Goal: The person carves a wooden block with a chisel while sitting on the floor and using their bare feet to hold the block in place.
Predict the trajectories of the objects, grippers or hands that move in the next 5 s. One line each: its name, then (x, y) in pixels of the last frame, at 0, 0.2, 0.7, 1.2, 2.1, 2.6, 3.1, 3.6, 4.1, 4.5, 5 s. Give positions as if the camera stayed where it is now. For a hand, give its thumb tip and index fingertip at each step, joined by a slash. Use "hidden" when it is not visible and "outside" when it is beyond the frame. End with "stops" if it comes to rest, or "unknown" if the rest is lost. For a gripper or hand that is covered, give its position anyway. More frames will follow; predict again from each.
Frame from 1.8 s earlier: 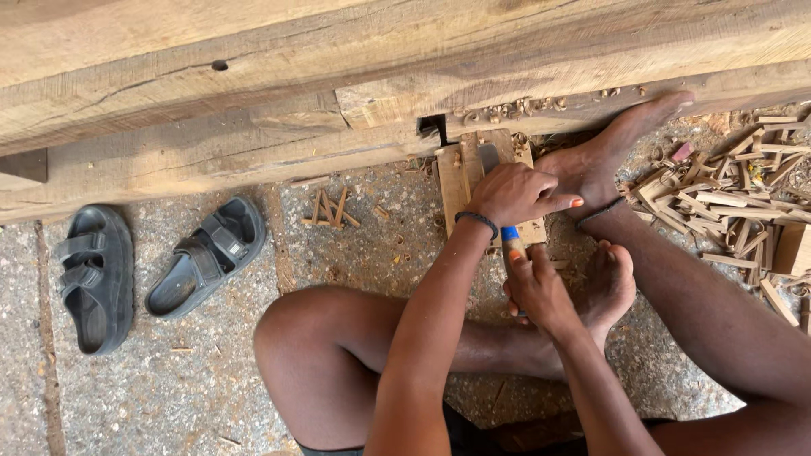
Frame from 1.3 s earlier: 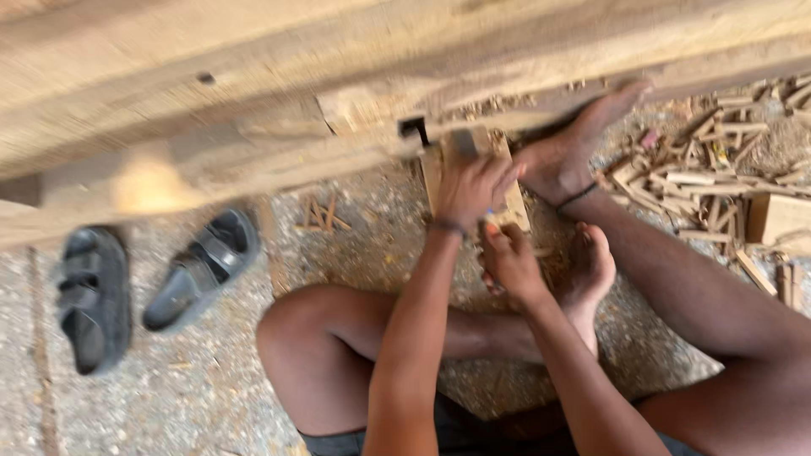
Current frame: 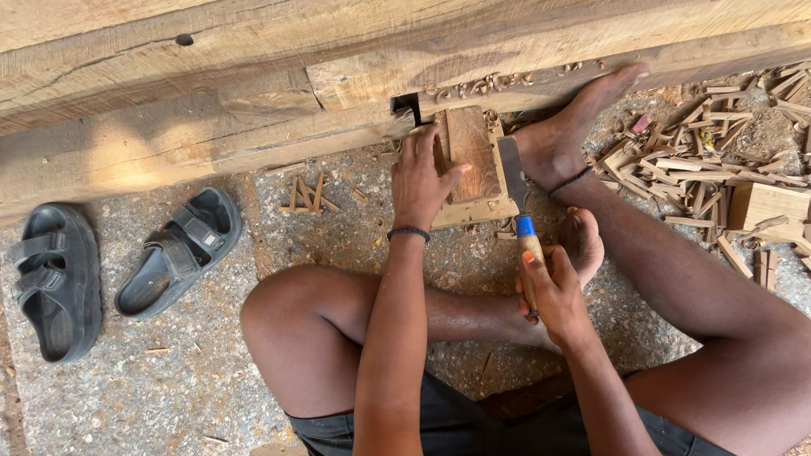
chisel with wooden handle and blue collar: (525, 225) (510, 229) (485, 231) (479, 204) (553, 215) (569, 227) (589, 216) outside outside (801, 327) (810, 330)
thin wooden stick: (442, 134) hidden hidden hidden (465, 134) (417, 144) (359, 183) (307, 217) stops
left hand: (466, 167)/(433, 129) (487, 166)/(451, 122) (538, 192)/(526, 155) (539, 159)/(522, 130) (486, 162)/(449, 130) (396, 171)/(386, 168) (286, 164)/(265, 158) (560, 185)/(552, 178) (684, 166)/(691, 162) (664, 180)/(662, 179) (697, 202)/(696, 180)
right hand: (530, 254)/(530, 262) (517, 256)/(516, 264) (485, 245)/(493, 260) (477, 218)/(487, 235) (557, 241)/(548, 240) (568, 252)/(572, 229) (587, 248)/(581, 246) (805, 280)/outside (785, 336)/(796, 339) (757, 348)/(779, 350) (761, 351)/(786, 349)

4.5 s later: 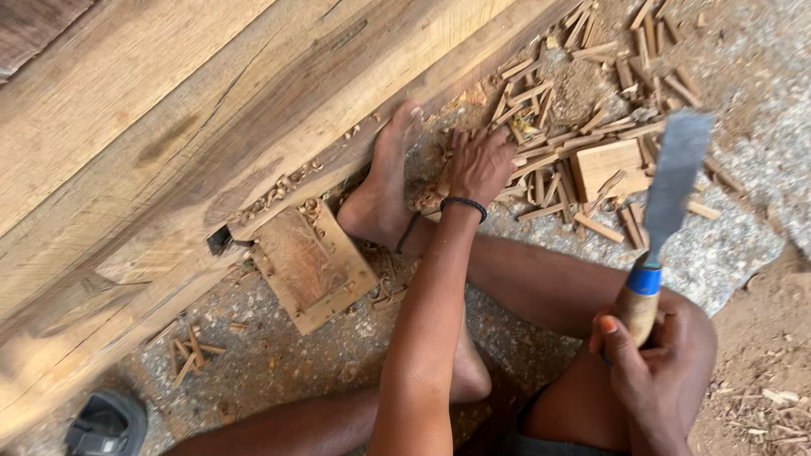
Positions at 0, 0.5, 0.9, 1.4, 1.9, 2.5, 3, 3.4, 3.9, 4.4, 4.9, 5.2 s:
chisel with wooden handle and blue collar: (645, 279) (652, 281) (647, 270) (632, 255) (486, 255) (426, 275) (392, 301) (386, 301) (374, 320) (369, 318) (353, 303) (322, 242)
thin wooden stick: hidden hidden hidden hidden (290, 225) (278, 223) (285, 222) (272, 230) (251, 242) stops
left hand: (504, 160)/(503, 159) (543, 167)/(532, 147) (531, 173)/(527, 164) (315, 236)/(309, 225) (308, 234)/(295, 222) (314, 241)/(287, 223) (316, 240)/(284, 215) (327, 264)/(274, 219) (400, 281)/(385, 282) (387, 271)/(376, 278) (375, 238)/(366, 249) (348, 174)/(342, 187)
right hand: (613, 317)/(637, 309) (616, 321)/(641, 307) (616, 308)/(639, 295) (599, 293)/(615, 291) (479, 299)/(497, 284) (431, 317)/(446, 297) (404, 342)/(414, 313) (403, 343)/(409, 298) (397, 348)/(392, 314) (392, 345)/(387, 313) (362, 335)/(361, 303) (328, 289)/(328, 256)

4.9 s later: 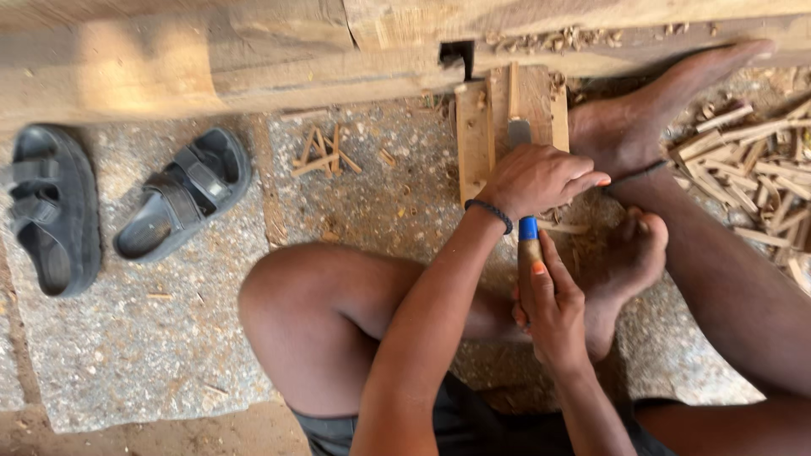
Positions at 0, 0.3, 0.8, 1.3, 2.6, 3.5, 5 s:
chisel with wooden handle and blue collar: (527, 227) (532, 148) (556, 182) (560, 232) (540, 233) (529, 224) (532, 156)
left hand: (602, 180)/(565, 183) (607, 96)/(573, 105) (639, 135)/(608, 123) (641, 198)/(609, 191) (618, 187)/(590, 184) (610, 178)/(588, 176) (612, 100)/(587, 96)
right hand: (540, 264)/(539, 231) (540, 200)/(542, 167) (568, 220)/(566, 185) (572, 272)/(575, 238) (556, 275)/(553, 239) (537, 269)/(541, 232) (538, 193)/(546, 161)

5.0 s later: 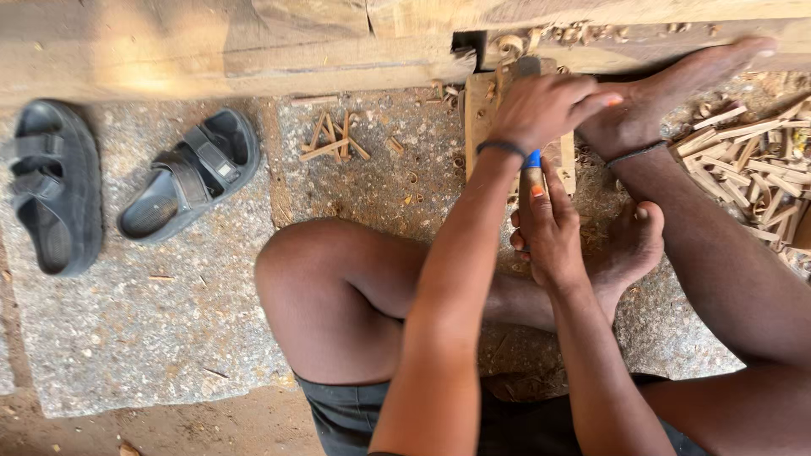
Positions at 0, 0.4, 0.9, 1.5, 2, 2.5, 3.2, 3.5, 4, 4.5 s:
chisel with wooden handle and blue collar: (532, 158) (675, 165) (600, 209) (605, 212) (600, 208) (601, 211) (563, 240) (559, 235) (557, 236) (549, 238)
left hand: (609, 107)/(584, 103) (512, 98)/(501, 85) (541, 133)/(533, 95) (544, 141)/(532, 99) (537, 138)/(523, 82) (521, 126)/(504, 87) (637, 229)/(593, 218) (635, 222)/(596, 211) (633, 216)/(587, 208) (628, 202)/(589, 203)
right hand: (538, 193)/(546, 163) (687, 211)/(670, 170) (609, 245)/(608, 216) (609, 250)/(612, 217) (604, 246)/(610, 218) (604, 247)/(611, 219) (585, 277)/(575, 244) (581, 270)/(570, 238) (581, 270)/(569, 239) (570, 268)/(560, 238)

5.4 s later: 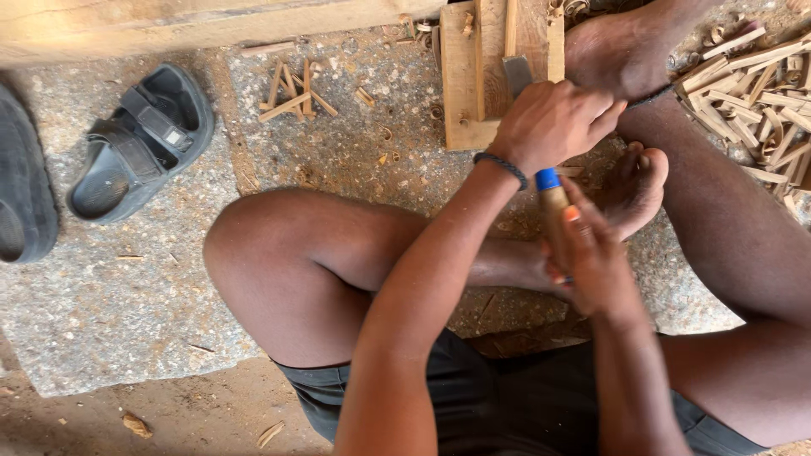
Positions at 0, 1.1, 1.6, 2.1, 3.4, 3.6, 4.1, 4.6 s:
chisel with wooden handle and blue collar: (547, 179) (529, 98) (570, 178) (569, 185) (540, 169) (535, 165) (543, 105) (493, 115)
left hand: (618, 109)/(588, 119) (631, 40)/(592, 34) (667, 142)/(620, 136) (659, 146)/(618, 143) (630, 123)/(586, 125) (634, 118)/(583, 120) (641, 55)/(590, 62) (557, 15)/(525, 54)
right hand: (572, 214)/(564, 183) (536, 135)/(541, 101) (581, 221)/(580, 182) (585, 228)/(579, 190) (540, 215)/(547, 175) (537, 213)/(550, 177) (544, 147)/(559, 110) (506, 184)/(523, 126)

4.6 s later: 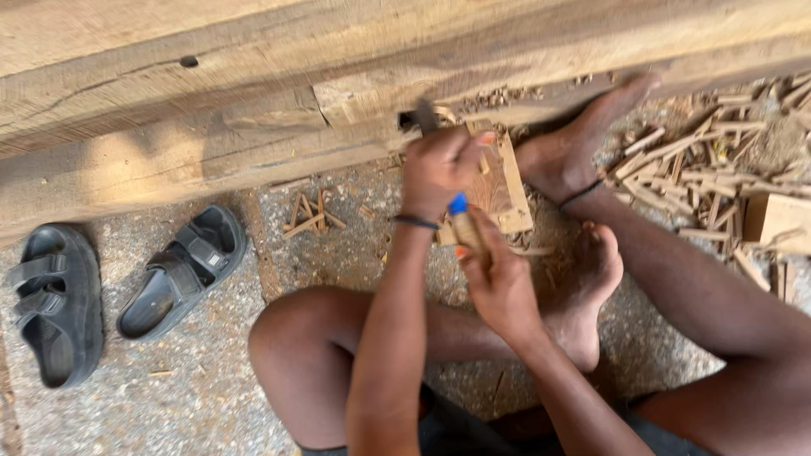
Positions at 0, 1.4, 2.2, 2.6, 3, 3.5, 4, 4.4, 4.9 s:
chisel with wooden handle and blue collar: (457, 204) (562, 227) (549, 235) (540, 238) (530, 249) (525, 248) (519, 243) (509, 230) (502, 216)
thin wooden stick: (478, 147) (471, 137) stops
left hand: (486, 135)/(472, 161) (475, 166)/(457, 145) (477, 163)/(455, 135) (477, 159)/(455, 133) (579, 208)/(553, 202) (571, 202)/(544, 206) (559, 191)/(540, 194) (551, 178)/(530, 182) (549, 162)/(525, 165)
right hand: (477, 254)/(482, 209) (568, 266)/(577, 236) (561, 273)/(563, 242) (560, 274)/(555, 246) (557, 280)/(543, 252) (552, 279)/(538, 253) (542, 276)/(533, 249) (522, 263)/(518, 236) (512, 244)/(510, 221)

